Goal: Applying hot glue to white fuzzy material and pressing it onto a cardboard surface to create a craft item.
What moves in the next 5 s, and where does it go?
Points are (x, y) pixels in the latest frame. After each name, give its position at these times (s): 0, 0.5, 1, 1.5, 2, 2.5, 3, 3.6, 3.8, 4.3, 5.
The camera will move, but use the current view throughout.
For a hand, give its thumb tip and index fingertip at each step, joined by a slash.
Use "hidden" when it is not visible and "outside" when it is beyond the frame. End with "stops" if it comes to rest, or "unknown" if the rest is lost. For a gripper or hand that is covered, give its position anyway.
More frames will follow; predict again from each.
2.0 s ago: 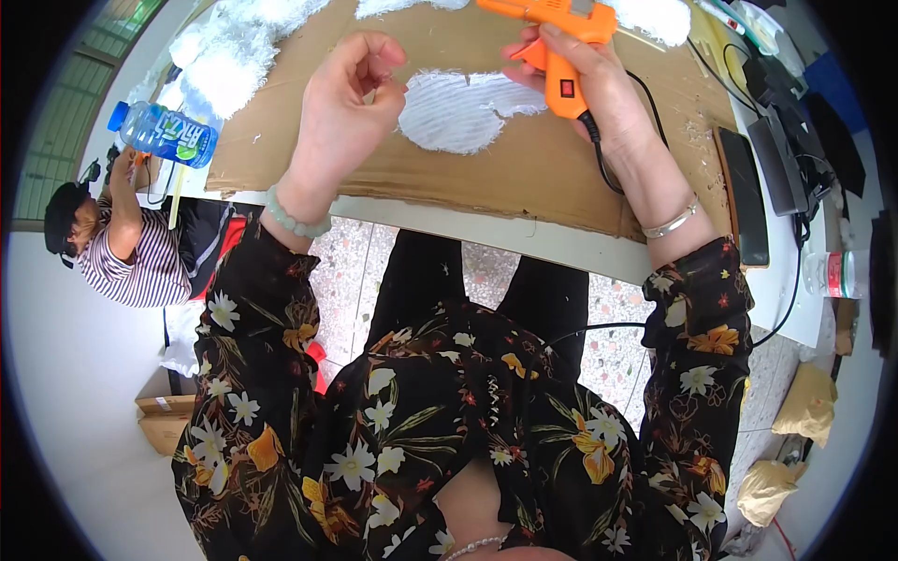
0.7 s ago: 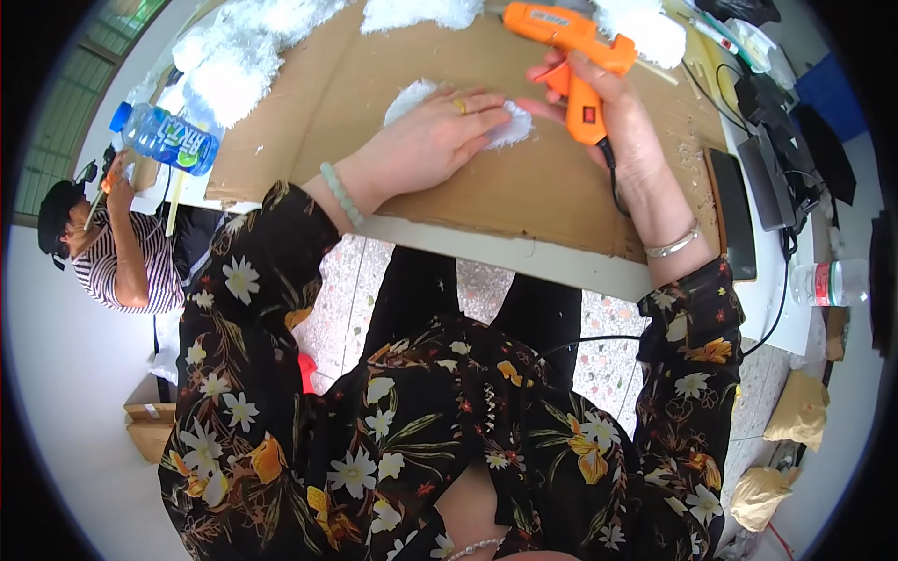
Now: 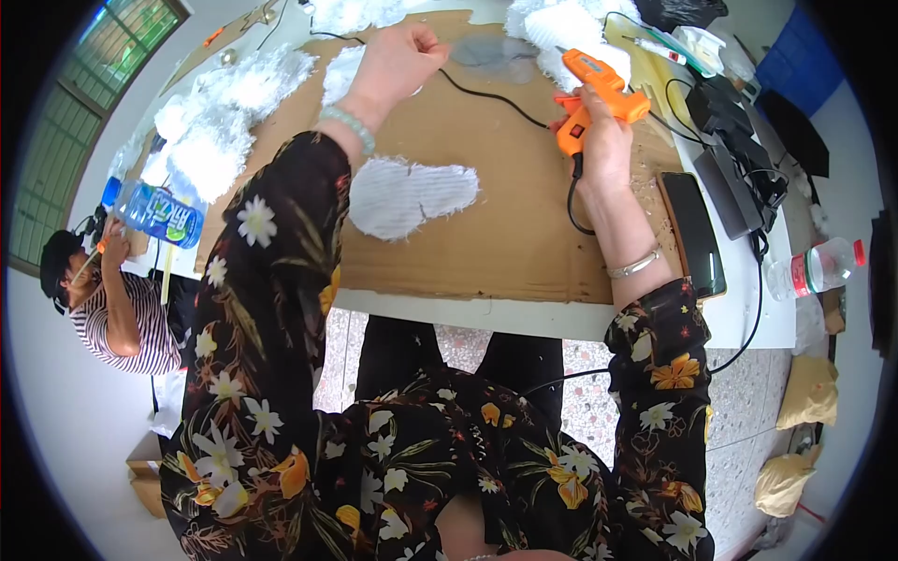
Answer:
orange hot glue gun: (592, 98) (569, 108) (568, 102) (579, 100) (570, 104) stops
left hand: (442, 53)/(436, 54) (495, 59)/(483, 32) (471, 21)/(466, 12) (400, 78)/(403, 60) (319, 183)/(316, 146) (360, 207)/(365, 186) (355, 218)/(374, 196) (373, 229)/(382, 210) (373, 228)/(380, 210) (373, 226)/(380, 210) (354, 206)/(354, 192)
right hand: (585, 85)/(575, 84) (558, 95)/(549, 98) stops

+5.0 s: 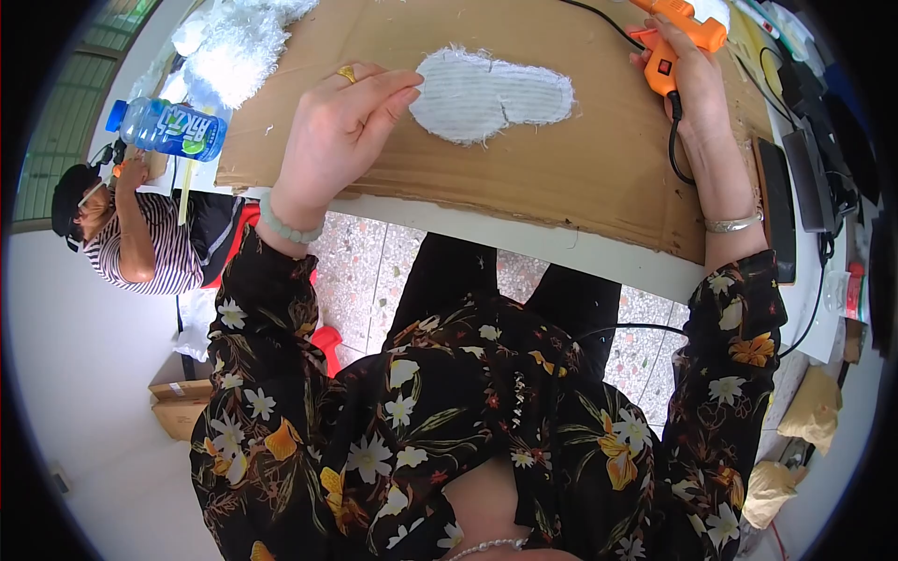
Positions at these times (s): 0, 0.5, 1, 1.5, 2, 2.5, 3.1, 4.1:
orange hot glue gun: (671, 35) (672, 39) (640, 39) (616, 46) (614, 49) (590, 42) (583, 38) (551, 46)
white fuzzy fabric piece: (490, 94) (503, 90) (516, 87) (512, 84) (515, 86) (503, 79) (480, 83) (490, 89)
left hand: (413, 100)/(415, 83) (476, 159)/(486, 114) (496, 161)/(504, 103) (498, 166)/(501, 103) (501, 166)/(501, 102) (504, 167)/(503, 100) (472, 182)/(472, 116) (485, 176)/(468, 121)
right hand: (662, 20)/(647, 20) (659, 15)/(649, 10) (629, 19)/(610, 20) (599, 31)/(577, 40) (594, 36)/(575, 44) (570, 36)/(547, 43) (572, 42)/(550, 46) (534, 60)/(534, 64)

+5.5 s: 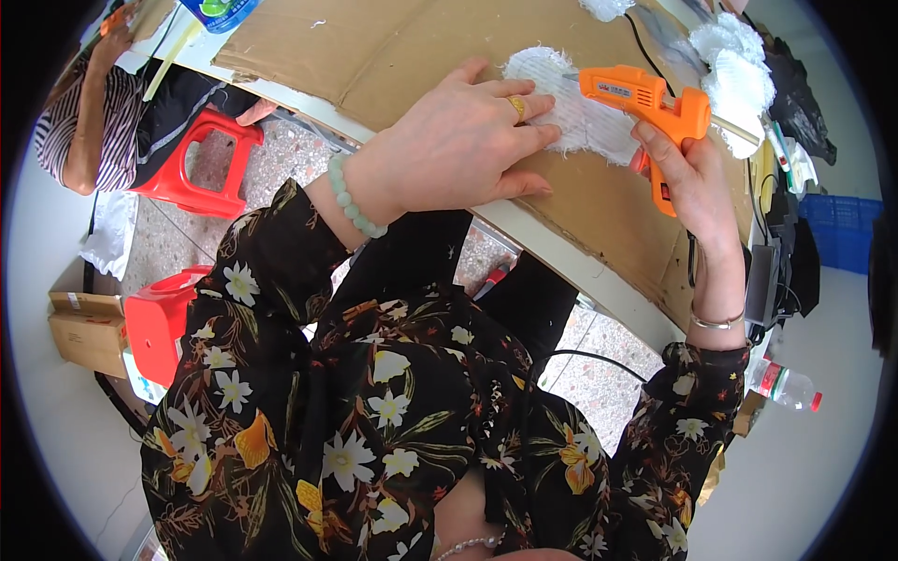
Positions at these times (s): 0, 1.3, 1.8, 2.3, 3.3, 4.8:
orange hot glue gun: (655, 119) (666, 130) (680, 145) (683, 147) (688, 157) (700, 165)
right hand: (642, 132)/(640, 142) (654, 139)/(646, 147) (670, 157)/(665, 155) (675, 159)/(668, 154) (678, 169)/(675, 158) (694, 170)/(679, 170)

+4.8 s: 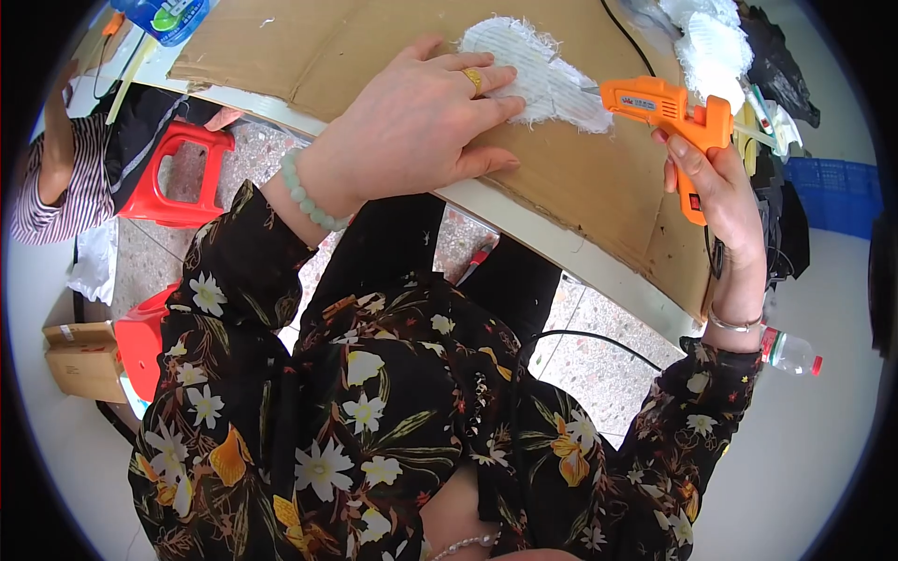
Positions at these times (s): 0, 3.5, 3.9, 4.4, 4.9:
orange hot glue gun: (678, 128) (682, 135) (713, 114) (667, 108) (660, 111)
white fuzzy fabric piece: (537, 79) hidden (544, 79) (557, 86) (514, 73)
right hand: (671, 134)/(655, 134) (671, 145)/(661, 144) (709, 112)/(675, 108) (685, 103)/(651, 85) (676, 103)/(638, 89)

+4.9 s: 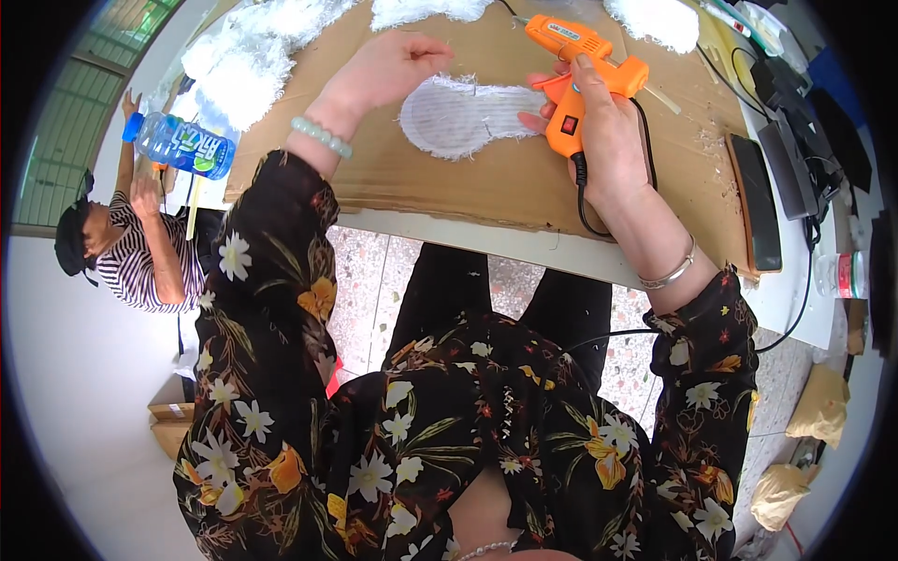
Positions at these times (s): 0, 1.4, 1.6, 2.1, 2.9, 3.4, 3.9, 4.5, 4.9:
white fuzzy fabric piece: (466, 114) (466, 120) (468, 120) (479, 118) (495, 120) (509, 117) (467, 119) stops
left hand: (443, 60)/(446, 56) (413, 99)/(439, 74) (415, 104)/(440, 79) (436, 113)/(474, 83) (471, 108)/(499, 90) (495, 99)/(520, 73) (434, 63)/(456, 31) (364, 78)/(373, 28) (389, 111)/(391, 49)

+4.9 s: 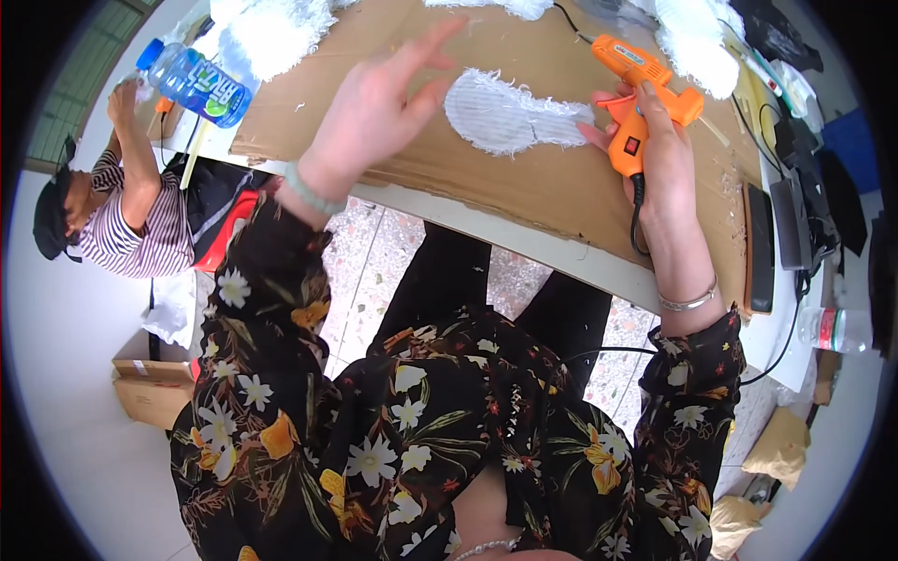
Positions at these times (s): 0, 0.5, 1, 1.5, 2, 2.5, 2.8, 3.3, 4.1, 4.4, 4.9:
orange hot glue gun: (641, 98) (586, 98) (574, 93) (576, 88) (564, 90) (571, 84) (570, 85) (577, 83) (575, 86) (578, 82) (573, 91)
white fuzzy fabric piece: (514, 115) (526, 112) (533, 113) (534, 113) (533, 116) (534, 112) (536, 112) (541, 110) (537, 110) stops
left hand: (444, 92)/(464, 30) (516, 224)/(540, 151) (524, 221)/(549, 149) (525, 222)/(545, 152) (523, 220)/(542, 152) (524, 221)/(539, 154) (526, 220)/(541, 153) (530, 215)/(542, 152) unknown
right hand: (646, 84)/(616, 81) (580, 110)/(565, 105) (559, 113)/(557, 107) (559, 108)/(561, 105) (552, 112)/(556, 111) (556, 109)/(563, 115) (557, 108)/(563, 114) (563, 103)/(568, 110) (564, 107)/(564, 109) stops

